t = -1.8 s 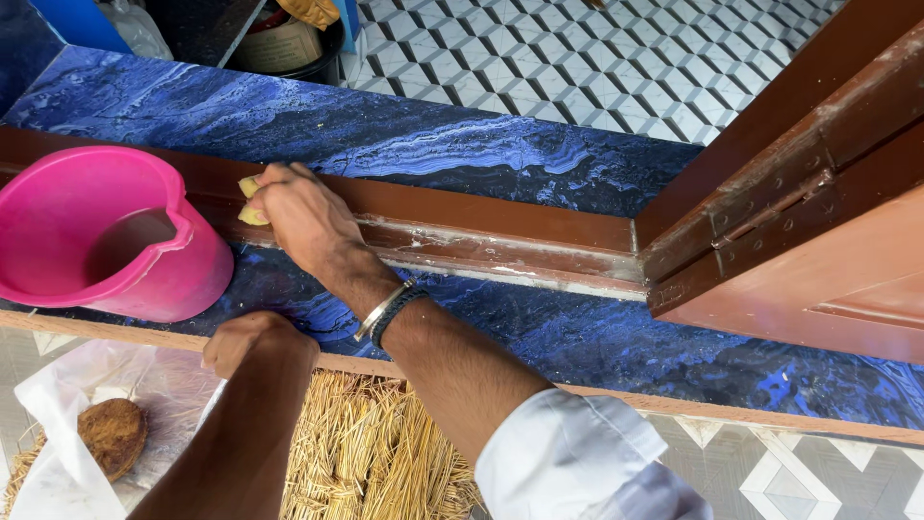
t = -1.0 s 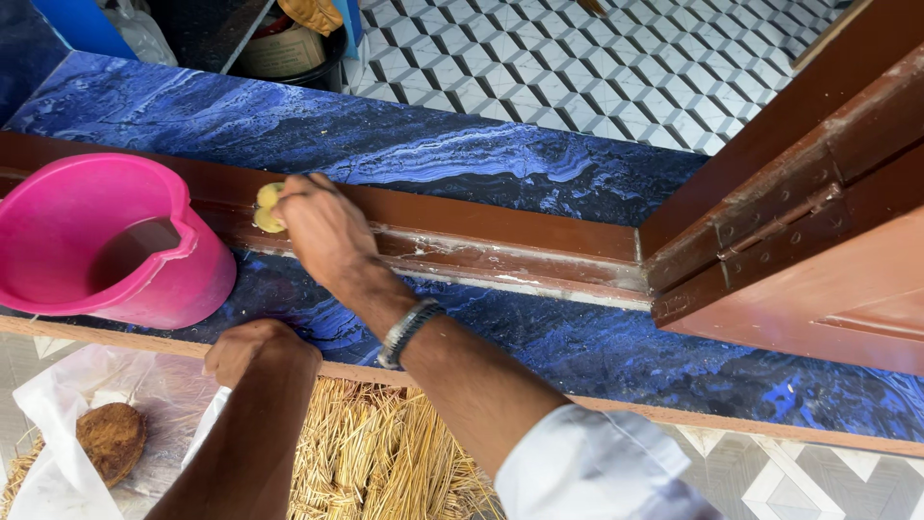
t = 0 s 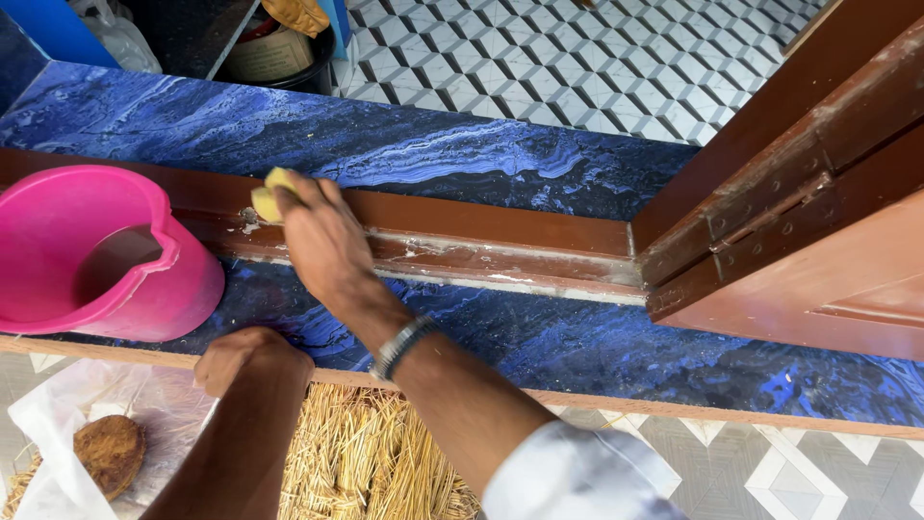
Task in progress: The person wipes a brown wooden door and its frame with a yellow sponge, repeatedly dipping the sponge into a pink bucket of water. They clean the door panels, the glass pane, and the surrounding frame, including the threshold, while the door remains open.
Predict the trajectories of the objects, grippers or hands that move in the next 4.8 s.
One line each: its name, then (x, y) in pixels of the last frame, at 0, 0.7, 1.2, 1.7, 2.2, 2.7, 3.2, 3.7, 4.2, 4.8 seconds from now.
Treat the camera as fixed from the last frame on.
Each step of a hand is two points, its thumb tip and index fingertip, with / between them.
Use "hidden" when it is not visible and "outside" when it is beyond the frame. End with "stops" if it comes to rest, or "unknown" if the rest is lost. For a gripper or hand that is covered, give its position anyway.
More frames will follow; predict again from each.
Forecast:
yellow sponge: (274, 195) (382, 190) (375, 194) (323, 176) (247, 175) (413, 192) (404, 194) (381, 196) stops
left hand: (274, 354)/(228, 376) (272, 350)/(231, 372) (267, 352)/(228, 374) (265, 352)/(231, 375) (257, 352)/(228, 374) (252, 350)/(224, 373) (249, 348)/(226, 371) (241, 354)/(217, 380) (338, 287)/(323, 264) (347, 293)/(309, 239)
right hand: (299, 223)/(283, 187) (403, 203)/(386, 187) (402, 203)/(394, 189) (335, 182)/(331, 174) (255, 175)/(252, 165) (441, 203)/(434, 189) (422, 222)/(421, 200) (391, 213)/(388, 204) (390, 216)/(384, 200) (393, 223)/(390, 205)

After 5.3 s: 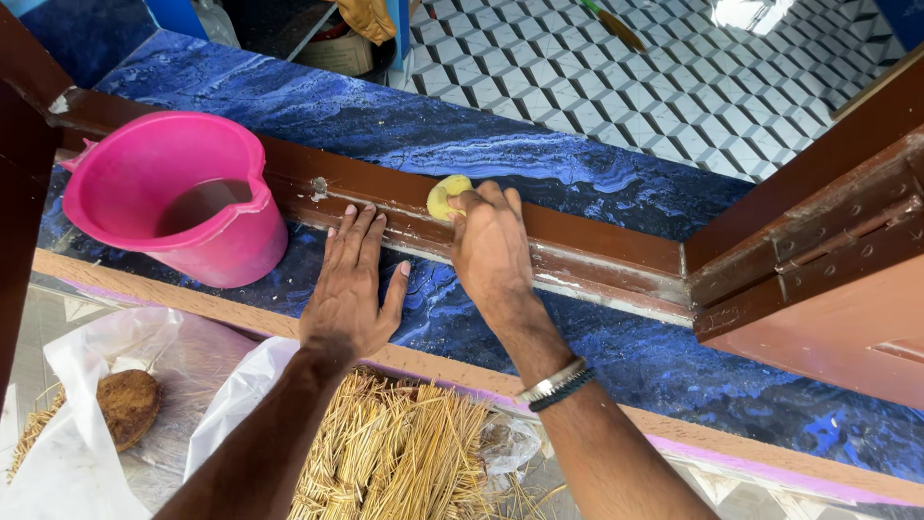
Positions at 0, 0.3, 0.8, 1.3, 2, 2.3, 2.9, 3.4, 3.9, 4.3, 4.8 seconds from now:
yellow sponge: (449, 196) (532, 212) (442, 231) (459, 219) (486, 239) (443, 222) (542, 243) (392, 209) (392, 223) (384, 214) (478, 247)
right hand: (462, 222)/(459, 204) (533, 232)/(538, 217) (464, 249)/(452, 231) (469, 239)/(463, 224) (504, 257)/(493, 237) (459, 239)/(450, 220) (559, 264)/(552, 245) (406, 225)/(393, 207) (419, 248)/(395, 227) (401, 245)/(383, 228) (500, 270)/(482, 250)

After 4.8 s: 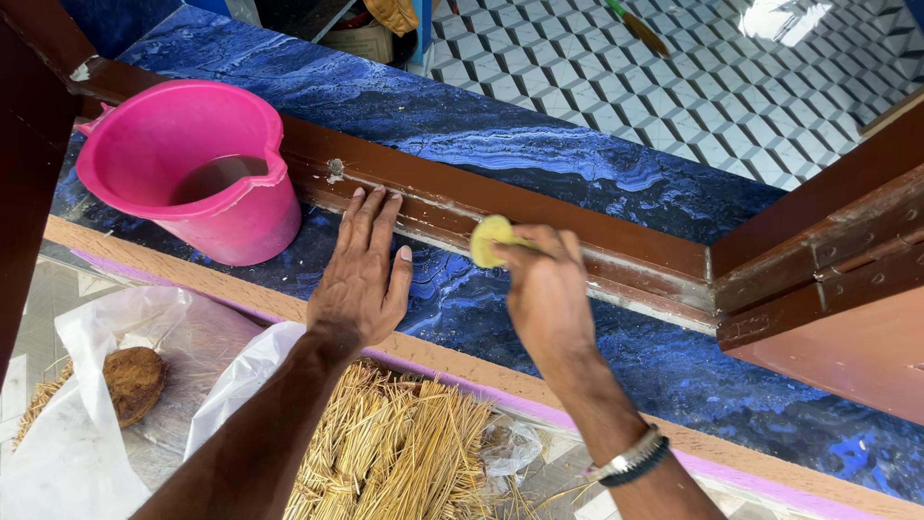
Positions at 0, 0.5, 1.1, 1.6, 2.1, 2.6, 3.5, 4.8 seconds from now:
yellow sponge: (492, 241) (585, 260) (509, 238) (647, 274) (550, 259) (605, 273) (622, 219) hidden
right hand: (513, 266)/(496, 244) (600, 287)/(592, 258) (540, 269)/(517, 239) (658, 311)/(652, 276) (576, 293)/(554, 264) (626, 307)/(605, 278) (627, 242)/(629, 225) (676, 267)/(689, 236)

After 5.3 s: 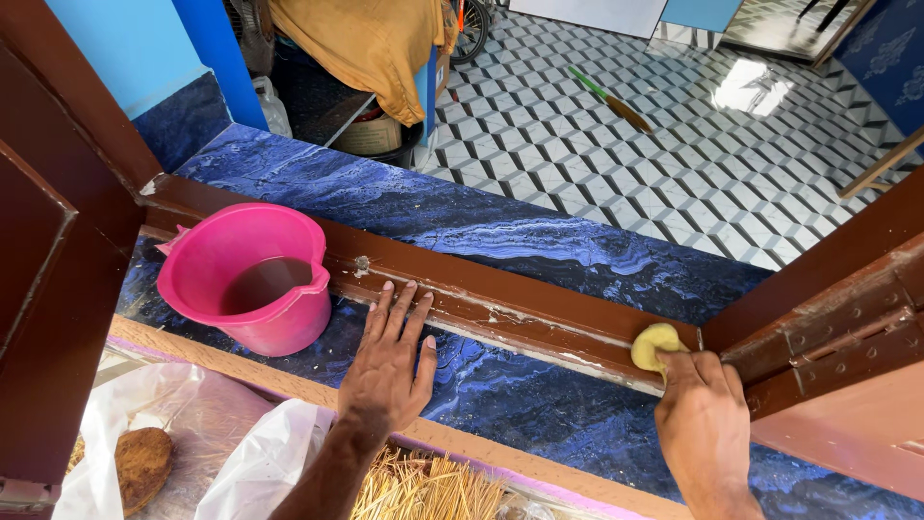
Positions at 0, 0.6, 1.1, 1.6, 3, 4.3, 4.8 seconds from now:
yellow sponge: (655, 347) (503, 308) (533, 274) (398, 244) (625, 299) (341, 238) (372, 240)
left hand: (427, 342)/(423, 294) (428, 339)/(421, 289) (425, 327)/(402, 292) (431, 327)/(406, 284) (424, 325)/(410, 280) (408, 313)/(364, 270) (405, 312)/(366, 270)
right hand: (678, 388)/(663, 359) (535, 326)/(514, 305) (546, 286)/(540, 269) (403, 245)/(404, 249) (637, 324)/(646, 302) (357, 241)/(339, 233) (392, 247)/(378, 237)

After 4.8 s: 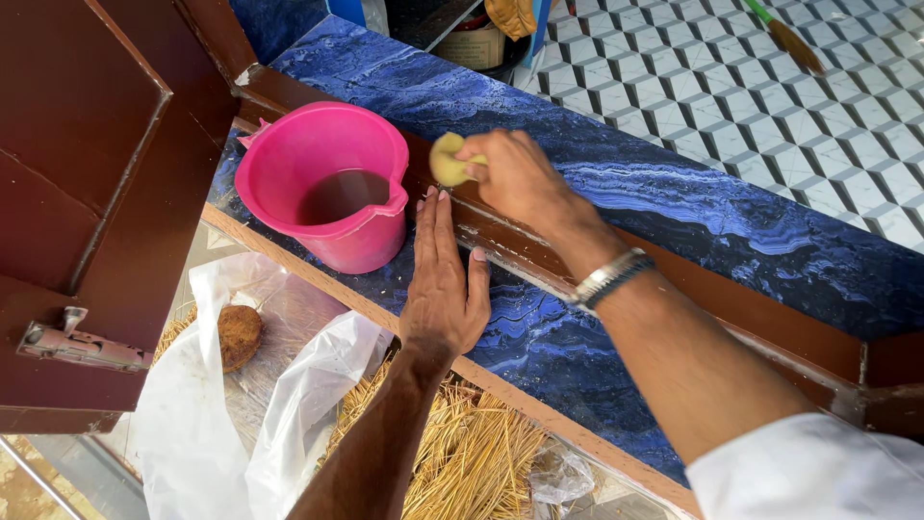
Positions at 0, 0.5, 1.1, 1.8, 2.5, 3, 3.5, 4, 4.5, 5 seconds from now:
yellow sponge: (450, 159) (445, 153) (480, 208) (695, 310) (607, 301) (717, 343) (799, 301) (757, 283) (768, 300) (779, 317)
left hand: (475, 249)/(439, 193) (474, 249)/(437, 191) (475, 250)/(454, 194) (491, 254)/(489, 207) stops
right hand: (471, 171)/(458, 156) (460, 164)/(445, 150) (514, 236)/(485, 211) (732, 365)/(700, 322) (635, 343)/(610, 310) (751, 403)/(738, 372) (811, 362)/(824, 339) (761, 318)/(779, 297) (790, 364)/(795, 294) (756, 376)/(791, 349)

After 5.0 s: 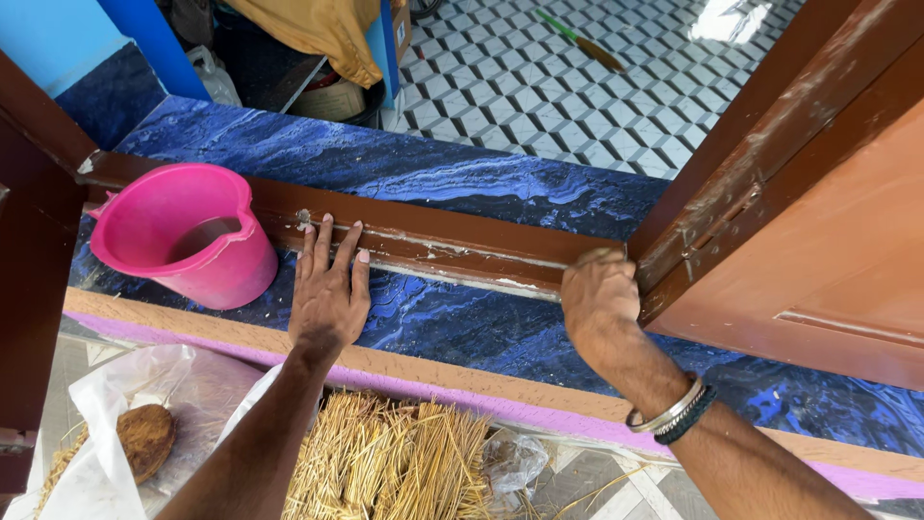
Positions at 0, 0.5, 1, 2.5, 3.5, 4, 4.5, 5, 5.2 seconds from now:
yellow sponge: (596, 246) (607, 257) (546, 295) (572, 348) (553, 287) (505, 282) (534, 288) (552, 314) (549, 321)
left hand: (363, 256)/(355, 222) (363, 256)/(353, 221) (362, 256)/(352, 221) (542, 328)/(554, 323) (540, 275)/(532, 260) (488, 275)/(484, 259) (520, 282)/(514, 266) (534, 311)/(520, 286) (532, 318)/(517, 291)
right hand: (597, 296)/(611, 267) (600, 301)/(605, 283) (561, 311)/(555, 302) (611, 333)/(588, 313) outside (848, 214)/outside (787, 187)/outside (782, 160)/outside (783, 153)/outside

